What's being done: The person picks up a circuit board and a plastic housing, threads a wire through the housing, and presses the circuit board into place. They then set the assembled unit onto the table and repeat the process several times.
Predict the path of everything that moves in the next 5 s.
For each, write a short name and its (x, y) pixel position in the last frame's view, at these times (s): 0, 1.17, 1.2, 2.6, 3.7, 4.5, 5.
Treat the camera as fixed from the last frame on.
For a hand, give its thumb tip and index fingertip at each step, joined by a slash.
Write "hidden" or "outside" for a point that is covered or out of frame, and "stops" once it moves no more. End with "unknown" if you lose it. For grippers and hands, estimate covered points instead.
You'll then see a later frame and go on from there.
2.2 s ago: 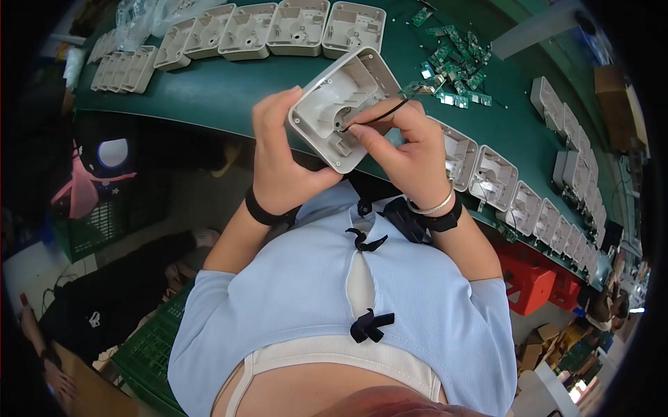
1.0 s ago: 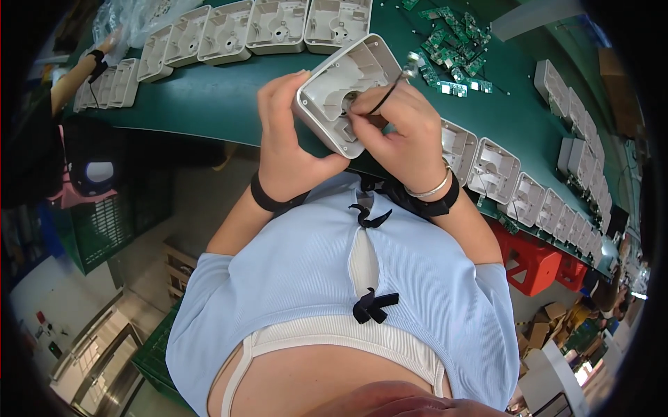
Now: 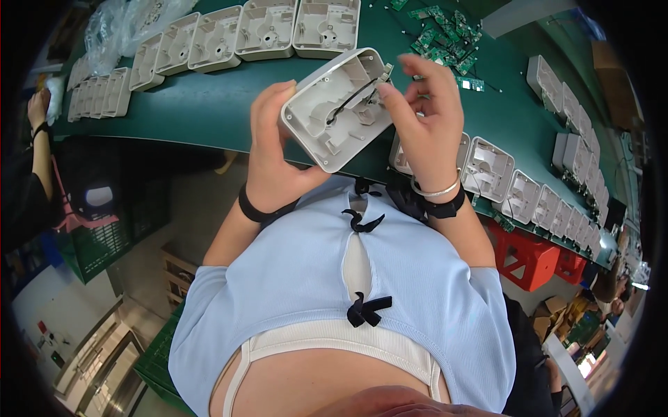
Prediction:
white plastic housing: (336, 109) (362, 99) (366, 99) (544, 132) (550, 135) stops
white plastic housing: (327, 26) (327, 26) (327, 26) (325, 24) (339, 96) (421, 79) (419, 81)
green circuit board with wire: (383, 77) (387, 158) (390, 158) (552, 158) hidden (549, 160) (549, 160)
green circuit board with wire: hidden hidden hidden hidden (518, 75) (497, 97) (484, 88)
left hand: (334, 158)/(294, 85) (353, 157)/(313, 71) (356, 156)/(317, 69) (312, 59)/(314, 52) (330, 145)/(301, 79) (397, 132)/(394, 39) (398, 132)/(392, 43)
right hand: (384, 90)/(396, 65) (379, 154)/(385, 138) (381, 152)/(387, 137) (547, 154)/(547, 143) (512, 82)/(502, 75) (446, 115)/(439, 104) (430, 107)/(428, 95)

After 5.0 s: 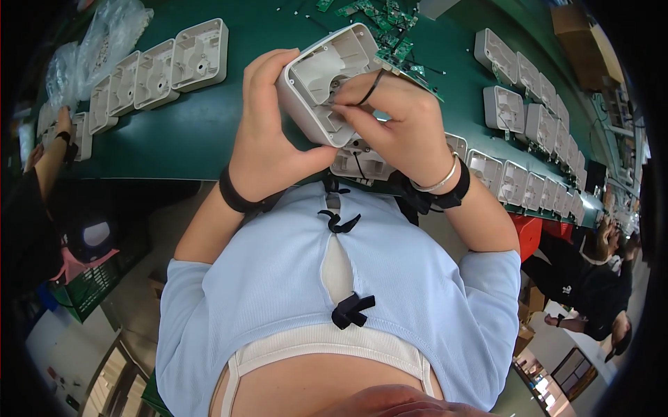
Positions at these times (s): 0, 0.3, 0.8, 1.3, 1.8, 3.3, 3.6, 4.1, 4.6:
white plastic housing: (332, 85) (336, 88) (329, 88) (321, 85) (327, 81) (391, 89) (499, 98) (514, 105) (514, 103)
green circuit board with wire: (409, 76) (377, 70) (366, 51) (380, 101) hidden (406, 149) (505, 134) (516, 135) (527, 136)
left hand: (326, 139)/(298, 54) (326, 143)/(300, 55) (322, 140)/(295, 55) (315, 141)/(284, 59) (323, 137)/(285, 56) (369, 142)/(347, 49) (339, 144)/(333, 69) (299, 139)/(306, 99) (360, 91)/(356, 74)
right hand: (353, 108)/(347, 97) (347, 115)/(340, 103) (367, 101)/(370, 82) (371, 90)/(375, 64) (362, 113)/(355, 88) (409, 141)/(402, 133) (504, 137)/(499, 124) (519, 129)/(518, 121) (488, 207)/(496, 185)

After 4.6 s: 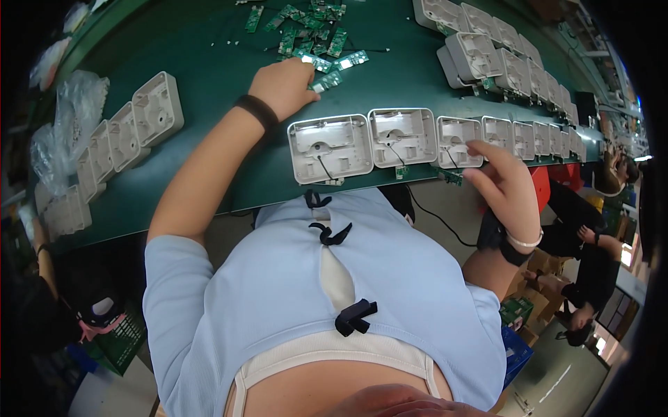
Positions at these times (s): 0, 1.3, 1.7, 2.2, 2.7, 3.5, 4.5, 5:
white plastic housing: (158, 107) (158, 107) (160, 116) (200, 169) (206, 156) (222, 154) (212, 142) (261, 116)
green circuit board with wire: hidden (282, 104) (367, 45) (345, 62) (292, 83) (261, 122) (258, 165) (295, 173)
left hand: (312, 95)/(304, 80) (217, 147)/(213, 131) (187, 137)/(179, 135) (227, 210)/(212, 194) (233, 195)/(171, 164) (250, 194)/(181, 162) (242, 191)/(174, 148) (267, 173)/(204, 107)
right hand: (471, 171)/(473, 145) (314, 104)/(305, 86) (376, 54)/(365, 45) (314, 86)/(307, 67) (267, 136)/(260, 129) (251, 165)/(241, 164) (274, 184)/(269, 179) (307, 165)/(287, 155)

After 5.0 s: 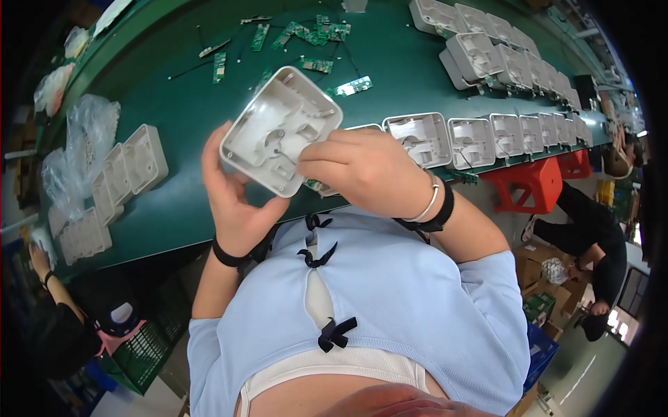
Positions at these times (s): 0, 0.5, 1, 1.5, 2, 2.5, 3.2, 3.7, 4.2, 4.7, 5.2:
white plastic housing: (281, 131) (414, 11) (445, 10) stops
green circuit board with wire: (316, 186) (432, 46) (448, 34) (459, 26) stops
green circuit board with wire: (354, 87) (354, 87) (354, 87) (354, 87) (372, 85) (391, 82) (388, 38) (364, 61) hidden hidden hidden
green circuit board with wire: (317, 105) (317, 105) (317, 105) (317, 105) (263, 149) stops
green circuit board with wire: (263, 86) (263, 86) (263, 86) (261, 86) (231, 110) (224, 113) stops
green circuit board with wire: (316, 65) (316, 65) (316, 65) (316, 65) (316, 65) (316, 65) (316, 65) (316, 65) (286, 67) (360, 85) (360, 85)
left hand: (288, 188)/(222, 126) (259, 162)/(216, 111) (197, 192)/(169, 174) (283, 128)/(288, 105) (244, 148)/(246, 133) (245, 139)/(247, 120) (261, 143)/(259, 119) (269, 154)/(267, 130) (259, 168)/(256, 143) (249, 176)/(245, 152) (243, 188)/(237, 165)
right hand: (327, 177)/(307, 169) (440, 42)/(431, 31) (456, 20)/(452, 15) (393, 41)/(397, 35) (371, 68)/(381, 59) (371, 72)/(371, 63) (364, 6)/(358, 7) (349, 45)/(345, 35) (327, 72)/(316, 65) (348, 47)/(332, 40) (329, 54)/(309, 49)

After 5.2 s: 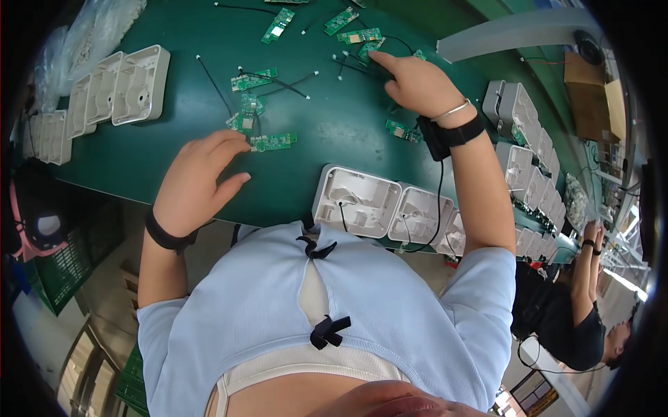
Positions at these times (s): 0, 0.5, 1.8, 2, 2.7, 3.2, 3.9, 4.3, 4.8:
green circuit board with wire: (254, 79) (254, 79) (254, 79) (254, 79) (254, 79) (275, 83) hidden hidden hidden
green circuit board with wire: (247, 115) (247, 115) (247, 115) (247, 115) (247, 115) (239, 122) (245, 132) (245, 132) (268, 106)
green circuit board with wire: (278, 25) (278, 25) (279, 62) hidden hidden hidden hidden hidden hidden
left hand: (238, 176)/(243, 149) (224, 180)/(224, 155) (216, 187)/(213, 162) (214, 192)/(212, 168) unknown
right hand: (396, 82)/(379, 61) (386, 74)/(363, 52) (336, 65)/(316, 49) (342, 54)/(319, 36) (297, 84)/(267, 69) (303, 124)/(261, 106) (320, 110)/(306, 111) (421, 58)/(418, 22) (410, 132)/(416, 65)

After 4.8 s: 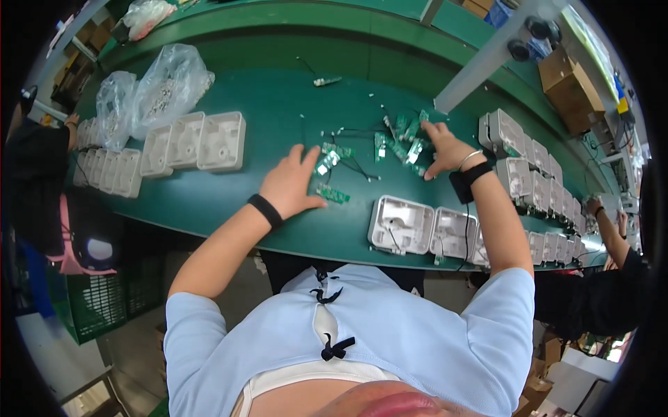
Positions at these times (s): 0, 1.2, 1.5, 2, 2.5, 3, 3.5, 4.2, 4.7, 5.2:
left hand: (318, 198)/(313, 150) (221, 176)/(203, 150) (187, 176)/(170, 162) (148, 183)/(128, 180) (128, 173)/(112, 177) (119, 170)/(106, 176) (103, 147)/(95, 152) (96, 138)/(89, 147) (122, 199)/(136, 191) (167, 229)/(172, 215)
right hand: (429, 177)/(422, 123) (418, 329)/(434, 279) (294, 253)/(298, 200) (259, 201)/(259, 163) (210, 195)/(221, 164) (190, 191)/(203, 163) (184, 189)/(200, 162) (185, 193)/(198, 166) (249, 269)/(268, 272) outside/(378, 416)

